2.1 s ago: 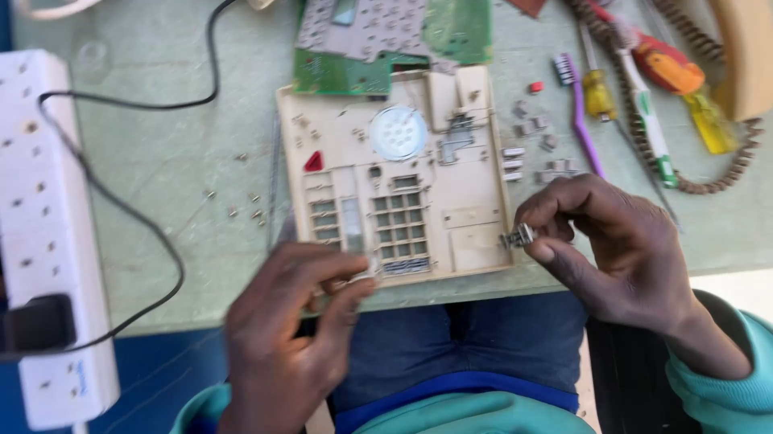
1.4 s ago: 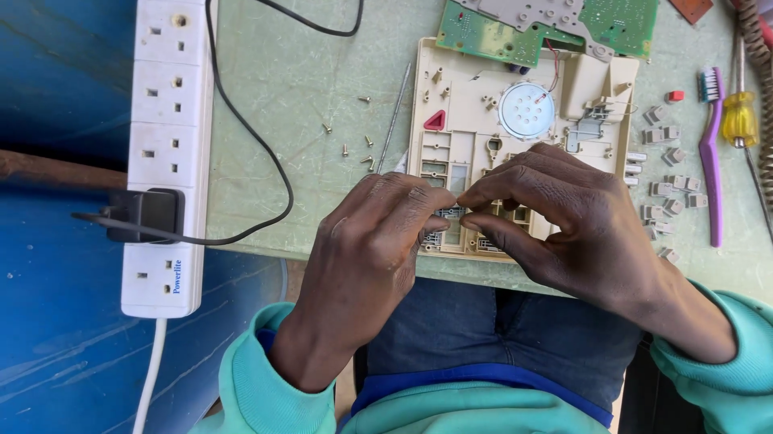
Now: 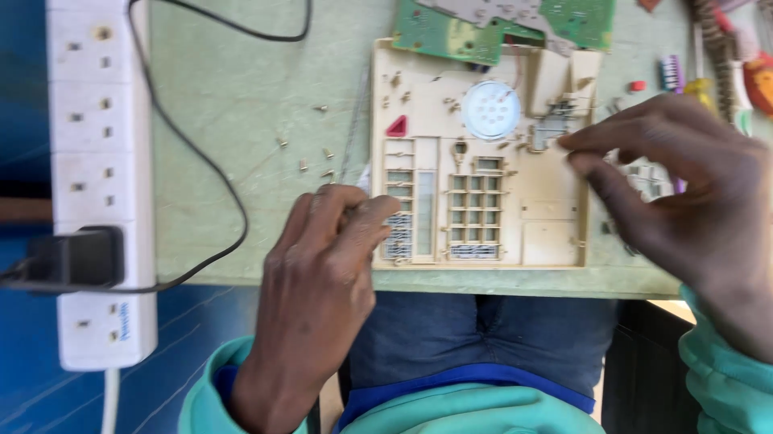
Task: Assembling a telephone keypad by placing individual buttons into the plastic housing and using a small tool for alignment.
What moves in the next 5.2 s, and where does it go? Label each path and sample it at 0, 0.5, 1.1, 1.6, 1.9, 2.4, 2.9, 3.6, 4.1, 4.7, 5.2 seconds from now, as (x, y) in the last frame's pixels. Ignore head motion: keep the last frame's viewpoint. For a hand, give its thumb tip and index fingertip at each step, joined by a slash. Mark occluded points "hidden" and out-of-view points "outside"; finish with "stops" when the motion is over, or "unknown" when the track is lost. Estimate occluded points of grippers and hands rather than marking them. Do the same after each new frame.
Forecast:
gray oblong phone button: (603, 178) (603, 178) (635, 173) (486, 210) (430, 221) (403, 207) stops
gray oblong phone button: (603, 163) (603, 163) (603, 163) (603, 163) (603, 163) (603, 163) (603, 163) (603, 163) (603, 163) (603, 167) (638, 184)
left hand: (371, 242)/(394, 202) (392, 216)/(406, 198) (396, 222)/(412, 197) (438, 244)/(427, 200) (411, 230)/(414, 215) (377, 225)/(391, 194) (372, 229)/(388, 210) (356, 236)/(391, 201) (354, 241)/(397, 208) (391, 228)/(408, 201) (383, 215)/(395, 191)
right hand: (570, 170)/(573, 148) (648, 193)/(652, 174) (632, 193)/(635, 155) (496, 235)/(498, 199) (439, 240)/(434, 208) (415, 217)/(410, 196) (412, 214)/(410, 198) (419, 222)/(410, 202) (458, 208)/(423, 192) (611, 185)/(606, 159) (635, 208)/(628, 172)

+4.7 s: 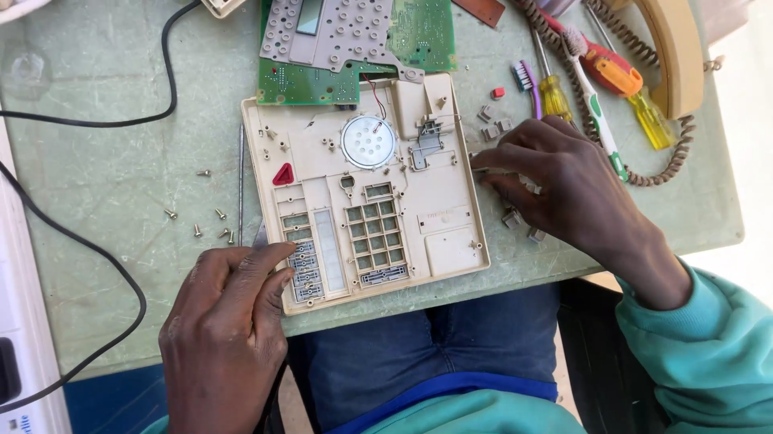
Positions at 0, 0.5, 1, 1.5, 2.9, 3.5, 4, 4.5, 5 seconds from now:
gray oblong phone button: (478, 169) (490, 184) (300, 267) (294, 235) stops
gray oblong phone button: (475, 155) (475, 155) (475, 155) (475, 155) (475, 155) (475, 155) (497, 162) (344, 255) (272, 222)
left hand: (282, 273)/(290, 245) (262, 265)/(265, 241) (279, 283)/(275, 258) (253, 267)/(235, 231) (246, 288)/(265, 243) (232, 301)/(279, 239) (262, 263)/(267, 238) (317, 303)/(281, 249) (235, 261)/(201, 230)
right hand: (484, 185)/(474, 163) (483, 209)/(475, 177) (307, 283)/(296, 261) (288, 233)/(278, 234) (289, 248)/(278, 239) (505, 140)/(499, 127) (501, 179)/(502, 150) (354, 273)/(347, 253) (264, 244)/(257, 225)

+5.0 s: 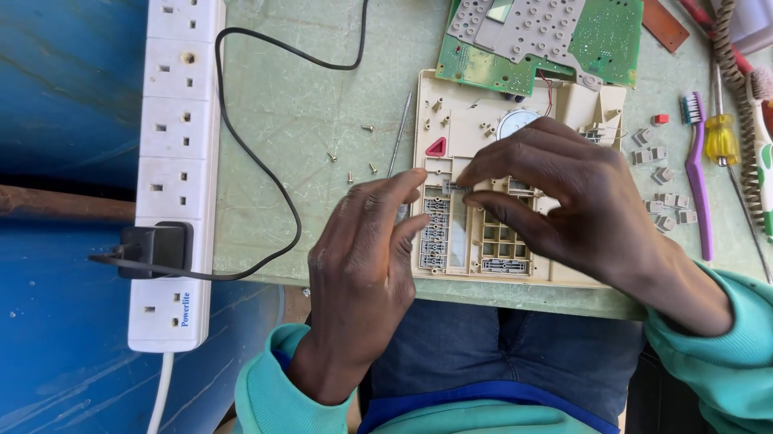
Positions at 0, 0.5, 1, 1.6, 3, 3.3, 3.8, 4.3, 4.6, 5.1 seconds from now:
gray oblong phone button: (453, 187) (436, 193) stops
gray oblong phone button: (655, 243) (655, 243) (655, 243) hidden (664, 244) (668, 242) (701, 241) (711, 260) (723, 292) (668, 316)
left hand: (418, 212)/(421, 175) (405, 217)/(419, 188) (408, 220)/(421, 193) (414, 220)/(429, 196) (500, 252)/(492, 245) (471, 261)/(465, 240) (462, 262)/(460, 236) (483, 272)/(483, 245) (591, 303)/(588, 283) (681, 371)/(661, 336)
right hand: (463, 203)/(461, 184) (447, 206)/(446, 187) (474, 206)/(448, 186) (561, 194)/(486, 178) (681, 259)/(682, 238) (677, 254)/(685, 233) (703, 251)/(726, 204) (709, 284)/(718, 237) (708, 320)/(754, 281) (652, 393)/(648, 343)

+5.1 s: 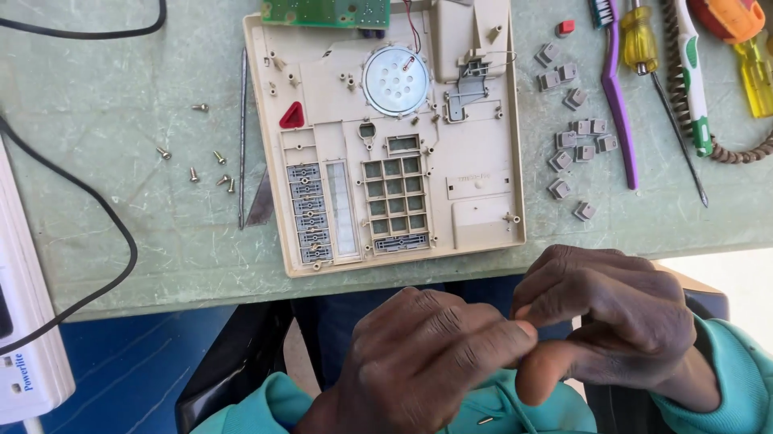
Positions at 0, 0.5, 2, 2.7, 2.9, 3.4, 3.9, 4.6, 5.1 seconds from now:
gray oblong phone button: (560, 283) (481, 332) (398, 153) (397, 154) (397, 155) (396, 152) (397, 154) (412, 146) (412, 146)
left hand: (539, 375)/(527, 327) (474, 333)/(476, 318) (478, 329)/(472, 353) (473, 334)/(475, 347) (468, 331)/(474, 347) (466, 328)/(471, 348) (466, 329)/(473, 344) (481, 337)/(475, 336) (487, 337)/(478, 330)
right hand: (531, 386)/(533, 323) (500, 347)/(503, 304) (398, 169)/(393, 147) (399, 161)/(399, 147) (396, 159)/(393, 145) (425, 162)/(411, 144) (428, 171)/(395, 155) (639, 176)/(637, 150) (566, 214)/(575, 181)

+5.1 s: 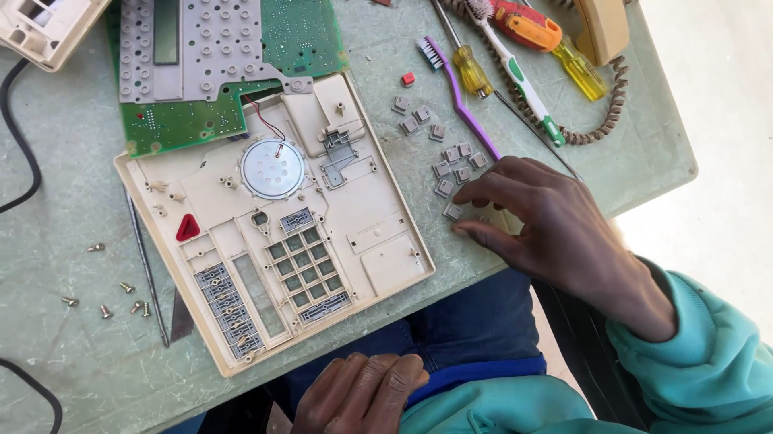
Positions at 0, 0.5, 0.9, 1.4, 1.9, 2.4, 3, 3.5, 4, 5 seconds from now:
gray square keypad button: (408, 125) (408, 125) (408, 125) (408, 125) (408, 125) (408, 125) (408, 125) (412, 140) (417, 156) (429, 153)
gray square keypad button: (477, 160) (477, 160) (483, 168) (481, 182) (480, 189) stops
right hand: (455, 235)/(457, 202) (516, 162)/(512, 139) (490, 177)/(480, 155) (482, 199)/(483, 171) (485, 200)/(482, 170) (484, 203)/(479, 176) (444, 141)/(446, 124) (435, 156)/(422, 133) (423, 149)/(412, 139) (427, 178)/(422, 139)

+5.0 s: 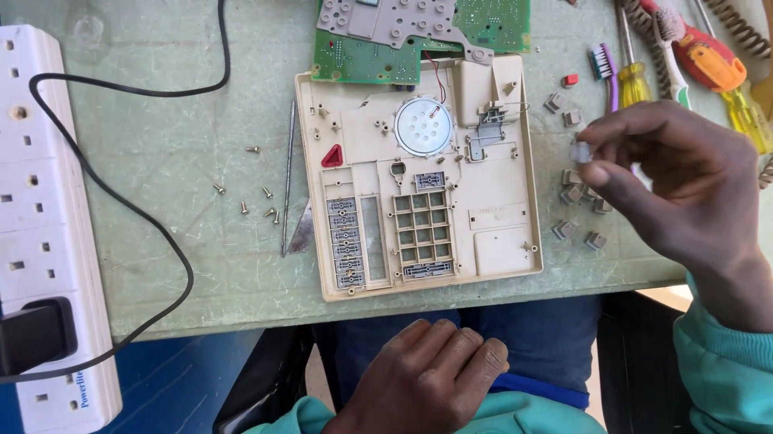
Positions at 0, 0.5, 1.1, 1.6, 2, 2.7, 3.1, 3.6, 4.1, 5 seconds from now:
gray square keypad button: (581, 152) (609, 155) (553, 198) (403, 201) stops
left hand: (504, 352)/(491, 353) (504, 348)/(489, 354) (494, 341)/(486, 349) (477, 336)/(470, 366) (490, 343)/(479, 373) (488, 343)/(481, 373) (489, 345)/(481, 376) (501, 355)/(487, 371) (512, 352)/(491, 353) (510, 352)/(491, 354)
right hand: (579, 174)/(586, 135) (639, 157)/(593, 143) (562, 218)/(548, 185) (398, 219)/(386, 189) (395, 226)/(386, 193) (398, 219)/(395, 197) (405, 227)/(398, 204) (645, 67)/(659, 49) (632, 121)/(623, 112) (578, 185)/(568, 164)

